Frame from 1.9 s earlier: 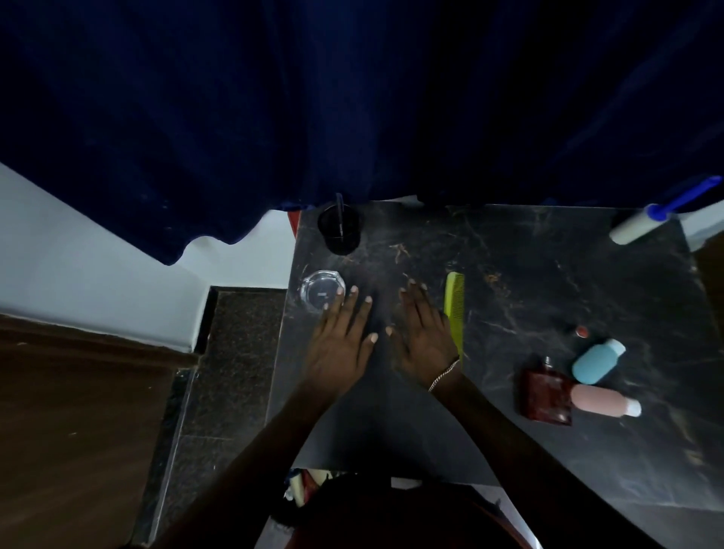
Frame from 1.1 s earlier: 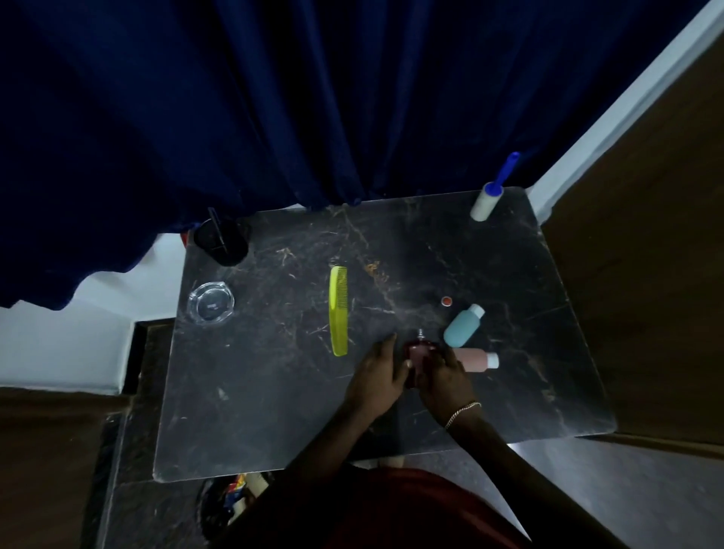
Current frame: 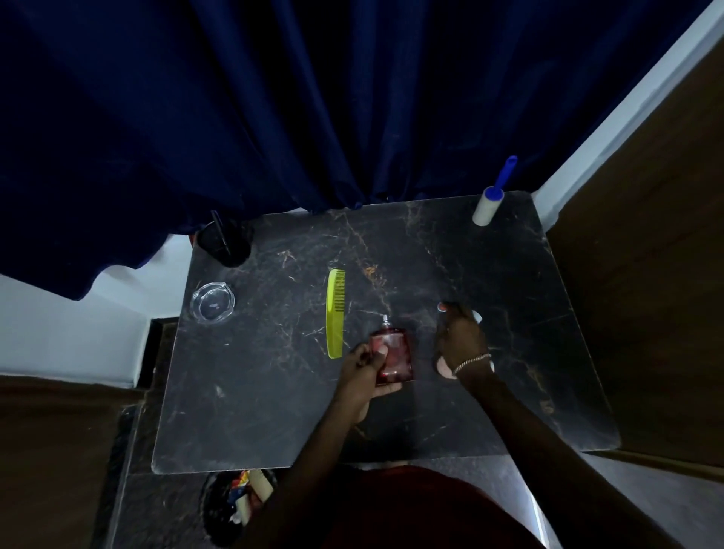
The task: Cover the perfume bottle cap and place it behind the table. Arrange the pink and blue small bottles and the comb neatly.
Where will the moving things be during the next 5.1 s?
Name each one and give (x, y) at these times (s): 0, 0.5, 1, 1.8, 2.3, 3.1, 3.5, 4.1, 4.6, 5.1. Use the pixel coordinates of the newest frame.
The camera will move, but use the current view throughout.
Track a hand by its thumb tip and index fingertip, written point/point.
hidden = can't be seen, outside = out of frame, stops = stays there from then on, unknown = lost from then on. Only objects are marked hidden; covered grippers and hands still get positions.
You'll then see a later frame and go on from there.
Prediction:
red glass perfume bottle: (391, 355) (383, 344) (356, 358) (348, 380) (319, 341) (252, 274) (262, 254) (270, 236) stops
silver perfume cap with red top: (442, 307) (431, 298) (367, 286) (356, 311) (313, 283) (240, 249) (262, 231) (267, 220) stops
left hand: (386, 349)/(387, 349) (379, 338)/(376, 328) (348, 346)/(350, 328) (336, 357)/(347, 346) (312, 328)/(317, 320) (276, 281)/(267, 267) (271, 265)/(265, 251) (270, 248)/(266, 245) (272, 253)/(265, 237) (274, 277)/(267, 260)
right hand: (446, 327)/(444, 312) (432, 297)/(432, 291) (370, 291)/(370, 272) (357, 311)/(352, 294) (336, 331)/(335, 308) (256, 274)/(263, 269) (269, 258)/(269, 240) (281, 235)/(276, 223) (277, 236)/(275, 222) (289, 263)/(306, 235)

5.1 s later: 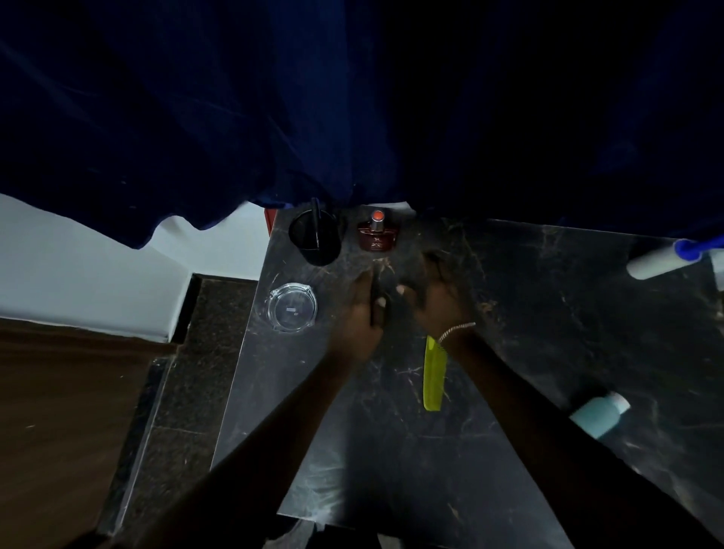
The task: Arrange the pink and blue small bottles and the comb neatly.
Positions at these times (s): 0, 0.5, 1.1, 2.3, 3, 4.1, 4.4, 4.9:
small pink bottle: (614, 481) (614, 481) (614, 481) (537, 482) (424, 425) (370, 290) stops
left hand: (379, 300)/(370, 274) (436, 421)/(427, 377) (584, 475)/(561, 431) (516, 471)/(509, 459) (415, 426)/(414, 411) (361, 300)/(359, 286) (361, 297)/(358, 283) (361, 313)/(347, 292)
right hand: (402, 288)/(425, 253) (466, 436)/(494, 393) (628, 492)/(658, 468) (571, 506)/(566, 492) (433, 444)/(436, 425) (381, 300)/(376, 288) (379, 297)/(376, 284) (379, 313)/(392, 276)

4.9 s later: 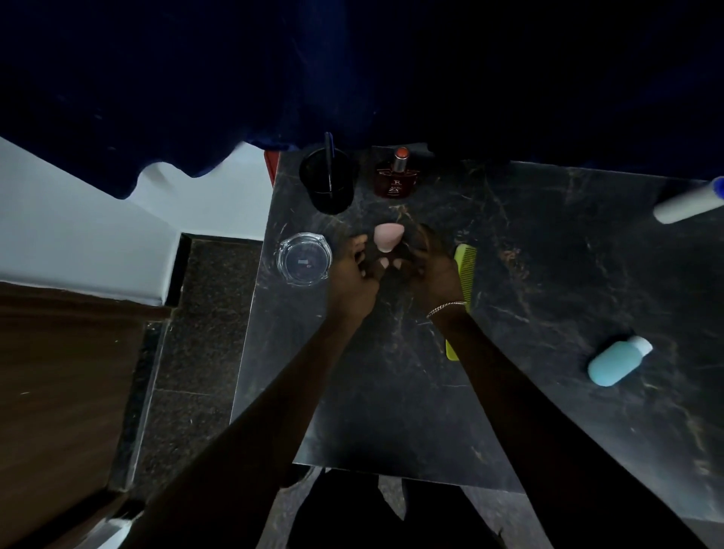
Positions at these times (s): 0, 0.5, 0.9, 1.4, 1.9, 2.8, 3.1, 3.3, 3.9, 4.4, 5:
small blue bottle: (618, 361) (618, 361) (619, 359) (619, 360) (560, 380) (385, 276) (375, 272) (379, 273) (378, 282) stops
left hand: (383, 262)/(366, 240) (496, 343)/(487, 313) (620, 373)/(602, 343) (623, 375)/(620, 368) (539, 389)/(559, 365) (377, 287)/(383, 282) (366, 283)/(369, 273) (369, 282)/(371, 270) (365, 292)/(363, 277) (436, 311)/(441, 301) (451, 316)/(459, 313)
right hand: (401, 262)/(416, 222) (507, 346)/(539, 315) (623, 381)/(634, 377) (615, 376)/(618, 373) (585, 385)/(580, 380) (389, 291)/(390, 272) (377, 286)/(380, 268) (381, 285)/(384, 269) (389, 299)/(402, 266) (476, 311)/(481, 304) (464, 308)/(464, 304)

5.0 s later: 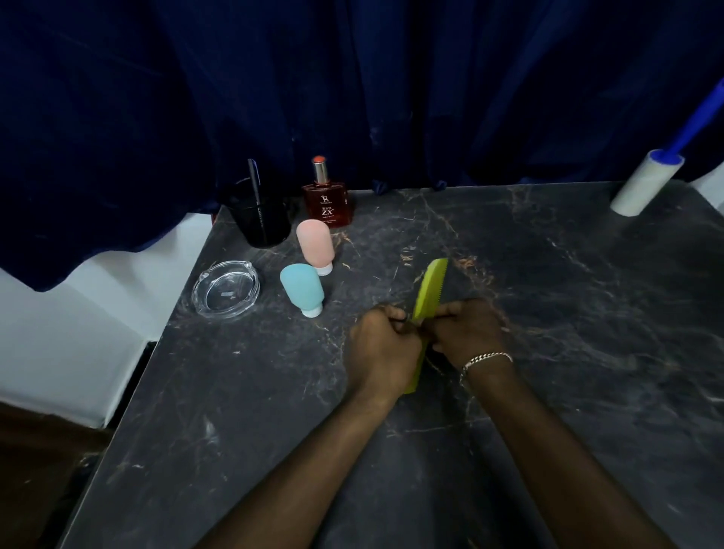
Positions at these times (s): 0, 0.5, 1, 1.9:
yellow-green comb: (424, 314) (428, 266) (408, 272) (379, 253)
left hand: (403, 328)/(412, 324) (420, 264)/(431, 272) (415, 288)/(407, 272) (381, 278)/(373, 270)
right hand: (421, 322)/(421, 318) (456, 259)/(437, 245) (415, 271)/(419, 256) (384, 267)/(388, 252)

